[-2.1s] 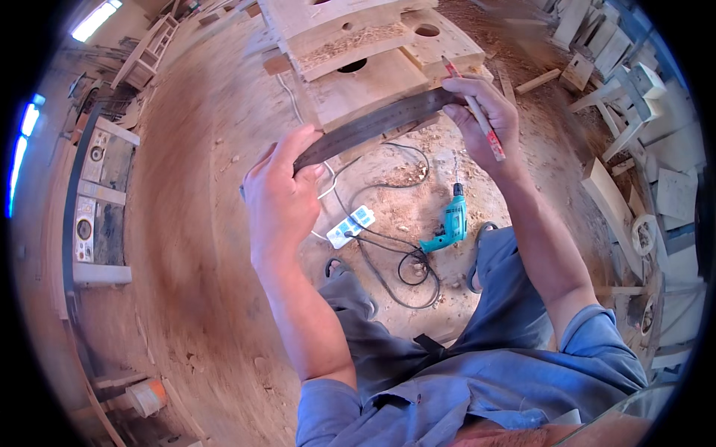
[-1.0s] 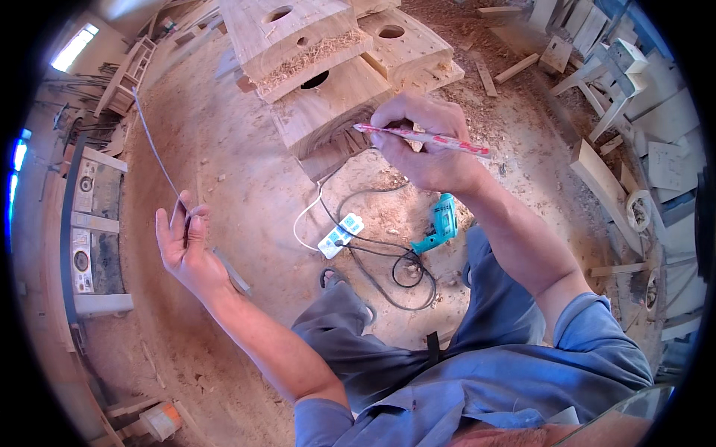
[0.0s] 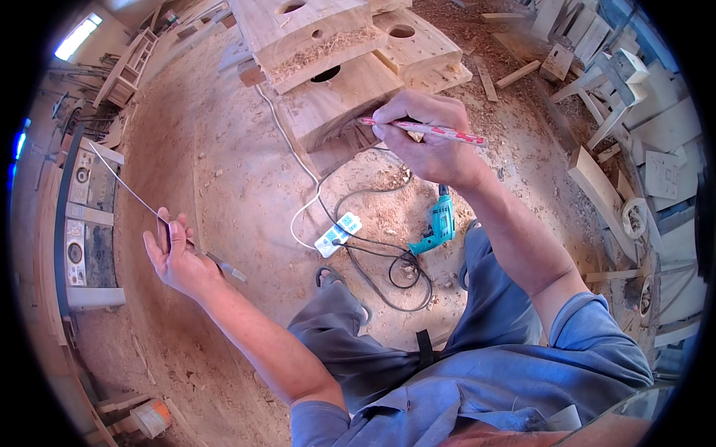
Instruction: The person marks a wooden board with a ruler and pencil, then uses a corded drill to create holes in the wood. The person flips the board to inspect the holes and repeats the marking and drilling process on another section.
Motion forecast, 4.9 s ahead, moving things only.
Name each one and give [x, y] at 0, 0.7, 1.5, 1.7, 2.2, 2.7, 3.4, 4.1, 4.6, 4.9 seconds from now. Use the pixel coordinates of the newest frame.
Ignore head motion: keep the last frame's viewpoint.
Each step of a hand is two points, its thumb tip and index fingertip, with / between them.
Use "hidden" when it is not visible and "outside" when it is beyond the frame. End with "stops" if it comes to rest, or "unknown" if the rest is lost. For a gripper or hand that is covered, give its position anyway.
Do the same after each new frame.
red and white pencil: [423, 130] [445, 129] [410, 329] [426, 314] hidden hidden [464, 324] hidden hidden hidden
teal corded drill: [442, 219] [442, 219] [442, 219] [442, 219] [442, 219] [447, 215] [600, 218] [548, 369] [506, 337] [488, 336]
left hand: [171, 223]/[149, 232] [166, 231]/[145, 241] [312, 361]/[300, 359] [311, 353]/[302, 353] [236, 290]/[220, 283] [320, 270]/[307, 248] [539, 234]/[502, 176] [486, 278]/[488, 243] [482, 269]/[484, 249] [466, 269]/[469, 244]
right hand: [382, 125]/[381, 121] [396, 127]/[401, 122] [427, 337]/[430, 336] [425, 300]/[425, 302] [423, 237]/[426, 241] [423, 238]/[425, 239] [545, 259]/[547, 247] [446, 326]/[452, 311] [454, 315]/[456, 304] [440, 321]/[444, 304]

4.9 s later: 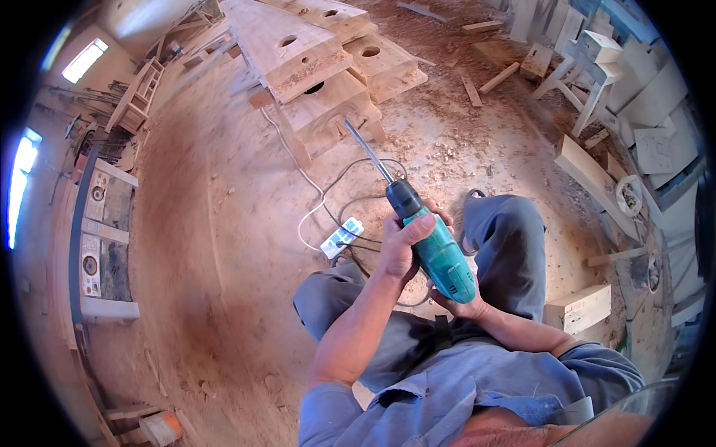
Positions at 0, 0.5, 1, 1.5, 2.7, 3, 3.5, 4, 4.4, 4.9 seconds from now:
teal corded drill: [433, 242] [418, 236] stops
left hand: [429, 219]/[436, 206] [412, 209]/[417, 197] [384, 192]/[408, 189] [381, 187]/[405, 187] [386, 188]/[404, 190] stops
right hand: [430, 294]/[432, 277] [421, 286]/[425, 269] [420, 285]/[423, 269] [418, 285]/[420, 272] [418, 284]/[420, 272] [417, 286]/[418, 275] [415, 287]/[417, 276] [411, 290]/[414, 268] [412, 288]/[413, 272] [415, 285]/[412, 271]

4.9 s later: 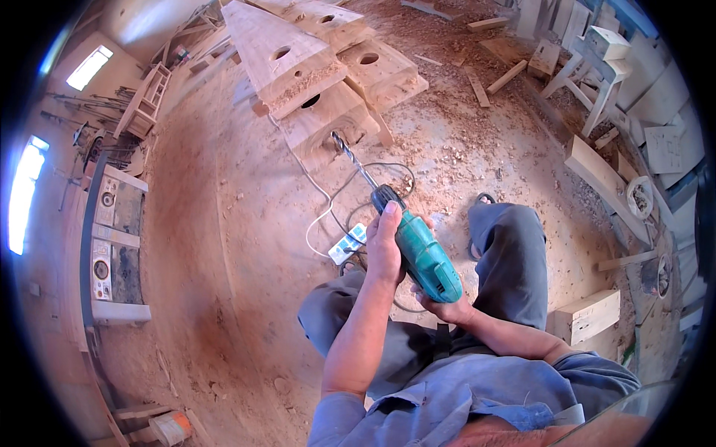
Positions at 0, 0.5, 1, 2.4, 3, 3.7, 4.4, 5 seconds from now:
teal corded drill: [417, 246] [418, 245] [427, 251] [444, 238] [446, 236] [437, 244] [434, 246] [424, 247]
left hand: [387, 205]/[403, 204] [385, 203]/[404, 203] [402, 224]/[428, 207] [429, 206]/[442, 210] [436, 199]/[440, 211] [414, 212]/[441, 212] [414, 216]/[437, 216] [404, 222]/[426, 214]
right hand: [419, 297]/[417, 282] [419, 295]/[419, 285] [435, 308]/[439, 288] [453, 305]/[452, 285] [445, 304]/[445, 279] [447, 309]/[449, 286] [440, 310]/[443, 298] [430, 309]/[433, 288]

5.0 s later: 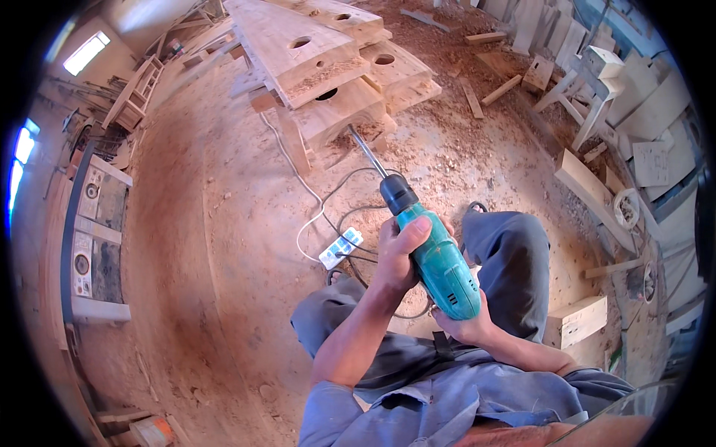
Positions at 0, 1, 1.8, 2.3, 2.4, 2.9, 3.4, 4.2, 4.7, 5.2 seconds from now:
left hand: [421, 222]/[438, 216] [431, 226]/[439, 220] [430, 217]/[443, 218] [426, 215]/[443, 220] [426, 215]/[443, 221] [427, 210]/[443, 217] [422, 213]/[438, 219] [427, 211]/[438, 218] [429, 205]/[437, 214] [425, 203]/[437, 210]

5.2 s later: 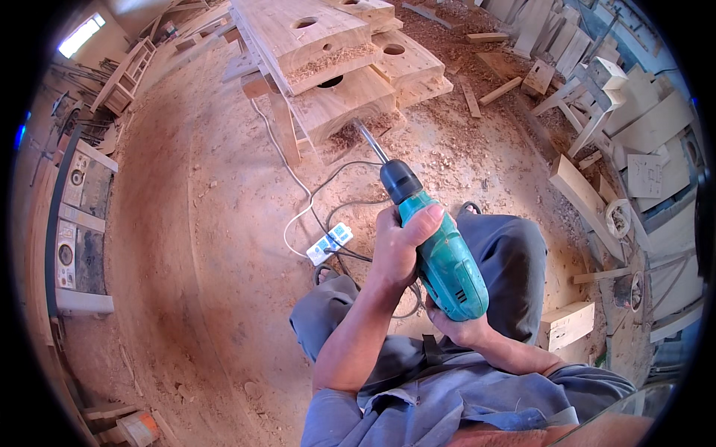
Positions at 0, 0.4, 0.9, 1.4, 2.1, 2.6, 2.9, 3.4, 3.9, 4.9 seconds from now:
teal corded drill: [437, 241] [436, 238] [421, 213] [437, 244] [417, 238] [410, 223] [411, 220] [428, 219] [426, 238] [420, 218]
left hand: [435, 209]/[444, 215] [433, 205]/[443, 214] [400, 171]/[421, 174] [426, 210]/[445, 215] [414, 210]/[426, 204] [396, 185]/[418, 189] [392, 177]/[417, 186] [403, 167]/[429, 182] [409, 200]/[430, 205] [398, 173]/[431, 181]
right hand: [430, 308]/[431, 294] [428, 306]/[430, 291] [428, 282]/[429, 265] [435, 310]/[437, 293] [412, 297]/[418, 282] [409, 289]/[417, 253] [411, 287]/[418, 251] [436, 292]/[436, 259] [427, 301]/[431, 268] [435, 281]/[446, 231]

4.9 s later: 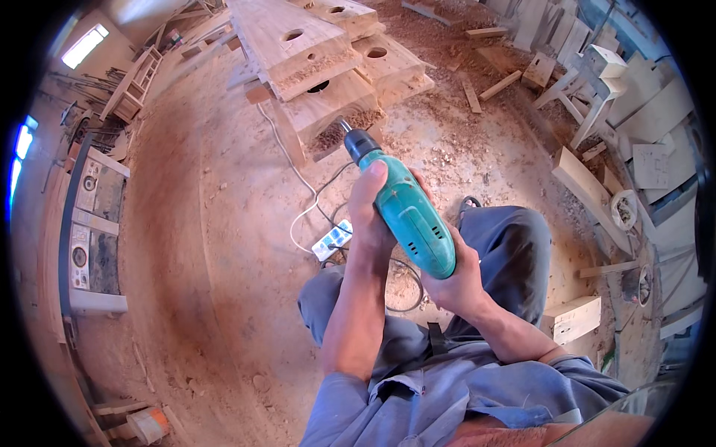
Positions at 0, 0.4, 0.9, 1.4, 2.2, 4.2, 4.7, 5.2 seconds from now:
teal corded drill: [403, 206] [408, 215] [404, 218] [411, 224] [411, 225] [403, 213] [410, 205] [453, 253]
left hand: [376, 164]/[412, 171] [383, 169]/[418, 183] [382, 172]/[410, 186] [392, 182]/[416, 194] [390, 188]/[419, 194] [381, 171]/[406, 183] [385, 157]/[410, 173] [457, 227]/[455, 230]
right hand: [422, 267]/[431, 219] [423, 275]/[429, 238] [411, 279]/[416, 249] [418, 286]/[423, 252] [422, 282]/[433, 234] [409, 270]/[418, 229] [422, 266]/[424, 245] [441, 306]/[444, 284]

